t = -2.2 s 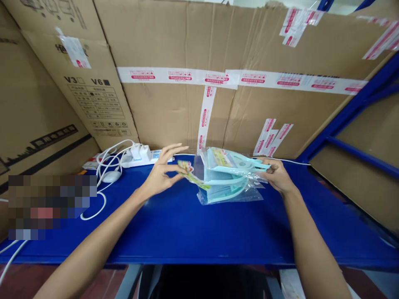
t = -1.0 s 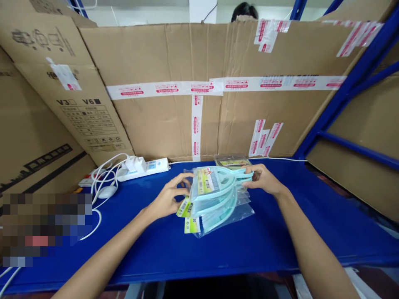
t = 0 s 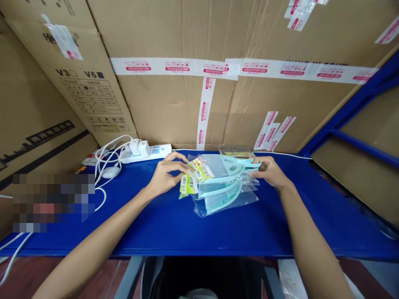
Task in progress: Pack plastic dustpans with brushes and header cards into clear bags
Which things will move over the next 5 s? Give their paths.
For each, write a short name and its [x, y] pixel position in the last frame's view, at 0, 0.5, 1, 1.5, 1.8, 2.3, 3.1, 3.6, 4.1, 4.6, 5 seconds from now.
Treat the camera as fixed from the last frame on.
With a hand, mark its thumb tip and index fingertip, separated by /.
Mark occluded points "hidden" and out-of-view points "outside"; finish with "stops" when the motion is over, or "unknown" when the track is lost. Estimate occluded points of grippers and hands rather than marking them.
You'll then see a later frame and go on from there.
yellow-green header cards: [192, 176] [183, 178] [168, 153] [168, 157] [183, 163] [206, 183] [203, 173] [202, 173] [202, 176] [204, 179] [157, 171]
clear plastic bags: [223, 187] [222, 187] [204, 178] [200, 180] [202, 185] [191, 206] stops
stack of light blue dustpans: [223, 187] [224, 186] [208, 177] [198, 178] [200, 179] stops
bunch of light blue brushes: [224, 168] [224, 168] [210, 163] [201, 169] [204, 169] hidden hidden hidden hidden hidden [200, 171]
left hand: [190, 172]/[191, 175] [191, 176]/[193, 168] [164, 150]/[156, 153] [166, 160]/[164, 150] [175, 167]/[179, 155] [191, 176]/[203, 163] [192, 169]/[196, 167] [191, 168]/[193, 165] [194, 169]/[197, 166] [200, 175]/[198, 163] [151, 162]/[155, 159]
right hand: [248, 174]/[256, 171] [249, 173]/[256, 169] [235, 175]/[244, 172] [223, 179]/[231, 182] [222, 177]/[227, 179] [206, 184]/[204, 166] [220, 172]/[213, 162] [220, 171]/[214, 167] [215, 180]/[212, 175] [213, 181]/[209, 177] [221, 172]/[217, 168]

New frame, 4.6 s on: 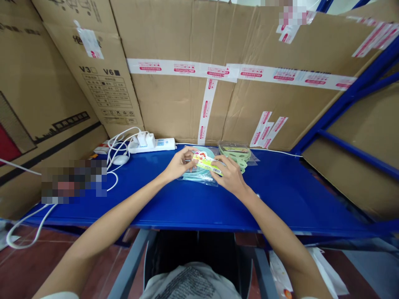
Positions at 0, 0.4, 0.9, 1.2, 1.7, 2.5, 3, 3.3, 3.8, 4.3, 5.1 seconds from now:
yellow-green header cards: [205, 163] [162, 160] [159, 166] [161, 162] [160, 157] [151, 155] stops
clear plastic bags: [199, 174] [199, 174] [199, 174] [199, 174] [199, 174] [186, 160] [192, 160] [203, 161] [192, 163] [174, 168] [167, 171]
stack of light blue dustpans: [201, 172] [201, 172] [201, 172] [201, 172] [201, 172] [199, 167] [198, 166] [201, 166] [193, 169] [183, 175] [177, 174]
bunch of light blue brushes: hidden [201, 160] [201, 160] [201, 160] [201, 160] [199, 159] [197, 159] [199, 159] [189, 161] [180, 166] [174, 165]
left hand: [201, 161]/[200, 152] [157, 153]/[161, 150] [150, 167]/[164, 159] [154, 164]/[161, 155] [159, 161]/[165, 152] [182, 156]/[184, 157] [200, 185]/[202, 179] [193, 182]/[200, 181] [177, 189]/[184, 185] [168, 190]/[181, 185] [176, 196]/[178, 184]
right hand: [212, 168]/[209, 165] [219, 160]/[217, 157] [221, 161]/[217, 159] [222, 160]/[219, 159] [222, 159]/[219, 160] [220, 166]/[222, 160] [233, 159]/[229, 159] [226, 163]/[222, 163] [218, 164]/[213, 166] [207, 178]/[205, 180] [199, 183]/[196, 175]

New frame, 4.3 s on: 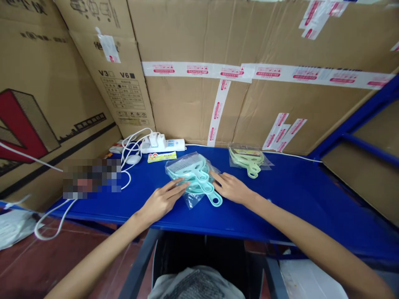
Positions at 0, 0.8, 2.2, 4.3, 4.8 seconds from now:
clear plastic bags: [190, 175] [183, 174] [209, 162] [236, 162] [270, 121]
stack of light blue dustpans: [194, 179] [187, 178] [213, 167] [212, 167] [216, 173]
bunch of light blue brushes: [190, 169] [184, 168] [212, 158] [209, 159] [208, 157]
left hand: [178, 193]/[191, 189] [186, 199]/[188, 187] [190, 172]/[201, 169] [204, 176]/[207, 153] [208, 183]/[214, 165]
right hand: [217, 182]/[215, 184] [209, 187]/[206, 178] [228, 165]/[225, 166] [266, 153]/[266, 156] [289, 121]/[299, 117]

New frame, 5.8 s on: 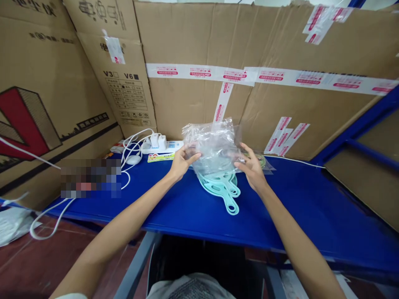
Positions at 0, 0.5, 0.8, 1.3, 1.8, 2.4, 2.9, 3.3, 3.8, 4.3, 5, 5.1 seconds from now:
clear plastic bags: [212, 148] [220, 168] [247, 172] [217, 160] [207, 153] [208, 156] [202, 157] [203, 160] [200, 159] [156, 168] stops
left hand: [202, 154]/[197, 147] [198, 161]/[200, 164] [201, 156]/[197, 146] [204, 163]/[198, 156] [197, 159]/[190, 155] [197, 157]/[193, 155] [192, 154]/[186, 150] [197, 159]/[180, 134] [194, 164]/[192, 145] [147, 168]/[149, 155] [170, 189]/[186, 180] [168, 191]/[185, 184]
right hand: [235, 162]/[239, 145] [239, 155]/[231, 151] [255, 178]/[276, 156] [241, 188]/[278, 166] [272, 215]/[280, 201] [220, 158]/[220, 153] [217, 166]/[219, 141] [219, 167]/[217, 152] [217, 181]/[214, 151] [224, 166]/[221, 160] [228, 169]/[222, 162] [228, 168]/[221, 161]

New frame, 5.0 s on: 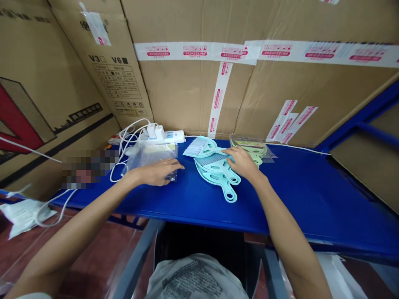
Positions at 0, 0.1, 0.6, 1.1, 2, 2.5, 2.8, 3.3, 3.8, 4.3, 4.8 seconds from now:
stack of light blue dustpans: [216, 172] [216, 172] [216, 172] [216, 172] [216, 172] [216, 172] [211, 169] [214, 159] [187, 123] [187, 125] [196, 131]
bunch of light blue brushes: [203, 149] [203, 149] [205, 149] [209, 150] [210, 149] [211, 152] [214, 151] [267, 145] [233, 163] [214, 166] [252, 135]
left hand: [169, 179]/[184, 170] [167, 181]/[184, 174] [182, 181]/[197, 161] [210, 163]/[211, 165] [198, 156]/[207, 155] [206, 164]/[210, 158] [206, 163]/[205, 145] [215, 170]/[220, 164] [184, 134]/[184, 134] [186, 137]/[186, 137] [193, 143]/[193, 144]
right hand: [228, 158]/[221, 151] [228, 157]/[221, 150] [224, 158]/[224, 158] [218, 155]/[222, 157] [215, 161]/[218, 160] [219, 172]/[219, 168] [223, 168]/[226, 166] [262, 168]/[269, 168] [234, 180]/[236, 178] [220, 184]/[217, 179] [245, 156]/[251, 154]

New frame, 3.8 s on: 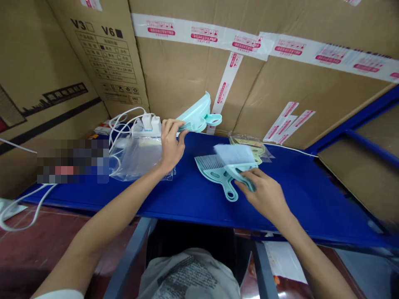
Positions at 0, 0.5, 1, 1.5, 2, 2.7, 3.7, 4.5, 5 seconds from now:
stack of light blue dustpans: [197, 116] [199, 119] [205, 126] [227, 163] [225, 161] [212, 148] [205, 136] stops
bunch of light blue brushes: [238, 161] [216, 163] [264, 134] [297, 131] [291, 132] [241, 125] [233, 140] stops
left hand: [188, 128]/[187, 127] [191, 132]/[190, 131] [197, 139]/[197, 139] [213, 169]/[218, 172] [240, 207]/[244, 185] [211, 174]/[217, 176] [209, 161]/[213, 152] [207, 156]/[211, 145] [207, 153]/[209, 145]
right hand: [237, 178]/[238, 177] [222, 182]/[218, 176] [252, 155]/[257, 153] [276, 145]/[279, 144] [273, 146]/[275, 150] [237, 143]/[239, 142] [228, 149]/[229, 145] stops

